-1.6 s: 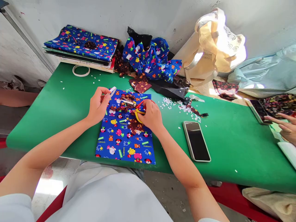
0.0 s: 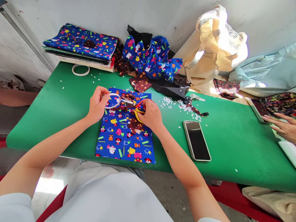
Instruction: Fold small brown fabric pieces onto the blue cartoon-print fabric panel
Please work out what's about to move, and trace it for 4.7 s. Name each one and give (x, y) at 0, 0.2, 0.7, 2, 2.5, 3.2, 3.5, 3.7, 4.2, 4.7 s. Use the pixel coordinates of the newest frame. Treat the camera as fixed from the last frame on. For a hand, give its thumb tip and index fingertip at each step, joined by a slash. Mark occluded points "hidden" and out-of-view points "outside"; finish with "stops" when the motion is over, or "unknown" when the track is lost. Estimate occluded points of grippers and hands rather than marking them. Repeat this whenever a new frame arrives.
white tape roll: (112, 101) (112, 101) (113, 102) (116, 104) (117, 104) (117, 105) (117, 105) (117, 105) (117, 105) (117, 96)
left hand: (110, 94)/(108, 95) (110, 94)/(108, 95) (112, 95)/(110, 96) (115, 99)/(114, 100) (115, 99)/(114, 102) (116, 100)/(115, 106) (116, 100)/(115, 106) (116, 100)/(115, 107) (115, 101)/(116, 106) (109, 100)/(114, 102)

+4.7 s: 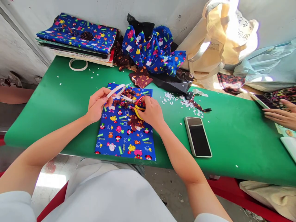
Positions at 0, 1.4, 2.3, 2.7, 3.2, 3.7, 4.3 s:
white tape roll: (116, 92) (129, 109) (127, 102) (133, 112) (142, 117) (136, 116) (134, 118)
red and yellow scissors: (135, 104) (150, 101) (144, 107) (147, 102) (154, 102) (152, 102) (154, 105)
left hand: (108, 97)/(113, 98) (121, 117)/(134, 108) (127, 118)/(129, 117) (127, 126)/(131, 127) (129, 130)/(137, 125) (130, 130)/(134, 129) (128, 131)/(136, 134)
right hand: (136, 108)/(140, 104) (134, 111)/(140, 110) (133, 112)/(137, 113) (135, 109)/(137, 107) stops

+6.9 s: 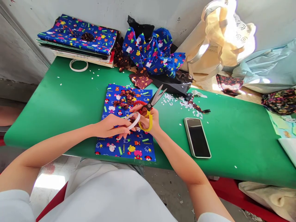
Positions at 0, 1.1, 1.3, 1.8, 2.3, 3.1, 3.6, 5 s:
white tape roll: (133, 121) (139, 117) (138, 116) (133, 118) (136, 116) (134, 120) (136, 115) (135, 112)
red and yellow scissors: (148, 108) (154, 106) (153, 106) (149, 109) (153, 105) (153, 105) (155, 102) (154, 102)
left hand: (129, 131)/(132, 134) (126, 121)/(133, 126) (126, 122)/(132, 127) (128, 122)/(131, 126) (124, 121)/(133, 126) (125, 121)/(128, 127) (126, 121)/(131, 118) (125, 113)/(125, 112)
right hand: (135, 115)/(135, 112) (156, 110)/(146, 119) (154, 110)/(142, 120) (141, 116)/(141, 117) (150, 111)/(146, 118) (142, 116)/(144, 115) (145, 111)/(147, 114) (143, 109)/(146, 113)

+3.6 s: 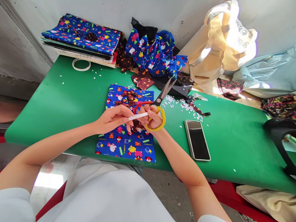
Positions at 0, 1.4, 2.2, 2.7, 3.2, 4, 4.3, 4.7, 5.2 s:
white tape roll: (138, 116) (137, 112) (136, 112) (137, 113) (130, 103) (124, 101) (124, 100) (125, 98) (122, 101)
red and yellow scissors: (157, 104) (156, 104) (156, 102) (156, 102) (155, 103) (138, 111) stops
left hand: (128, 121)/(133, 118) (127, 114)/(127, 112) (127, 115)/(125, 114) (130, 120)/(127, 117) (126, 112)/(127, 105) (126, 109)/(126, 99) (125, 109)/(126, 98) (124, 108)/(125, 100) (124, 105)/(123, 104)
right hand: (147, 112)/(149, 115) (146, 109)/(148, 114) (145, 108)/(149, 114) (145, 107)/(148, 113) (146, 109)/(146, 108) (132, 113)/(140, 112) stops

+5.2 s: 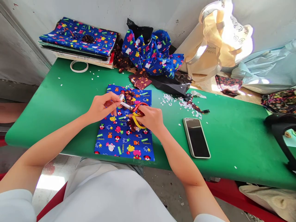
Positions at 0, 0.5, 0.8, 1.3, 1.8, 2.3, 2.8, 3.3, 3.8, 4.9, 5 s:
white tape roll: (118, 101) (105, 88) (102, 90) (97, 92) stops
red and yellow scissors: (133, 110) (140, 102) (147, 97) (145, 98) stops
small brown fabric piece: hidden hidden hidden hidden (137, 111) (129, 115) (127, 114) (126, 117) (126, 113) stops
left hand: (121, 105)/(120, 104) (110, 94)/(111, 96) (105, 94)/(107, 96) (124, 111)/(124, 112) (128, 119)/(127, 119) (128, 117)/(126, 114) (128, 116)/(124, 113) (127, 117)/(123, 112) (125, 113)/(124, 113) stops
right hand: (129, 113)/(139, 113) (140, 105)/(144, 107) (149, 102)/(151, 100) (141, 110)/(143, 109) (137, 111)/(141, 109) (128, 116)/(131, 114) (128, 115)/(132, 115) (125, 120)/(129, 120) (126, 113)/(129, 114) stops

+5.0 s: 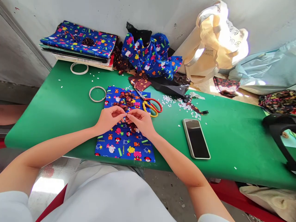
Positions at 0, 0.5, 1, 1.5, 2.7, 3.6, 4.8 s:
left hand: (127, 115)/(125, 115) (126, 116)/(125, 116) (126, 115)/(125, 116) (125, 118)/(125, 121) (126, 117)/(125, 117) (127, 118)/(126, 122) (124, 120)/(122, 124)
right hand: (126, 115)/(128, 115) (125, 116)/(127, 117) (125, 117)/(127, 117) (128, 119)/(127, 121) (128, 117)/(129, 121) (129, 119)/(128, 123) (128, 121)/(127, 124)

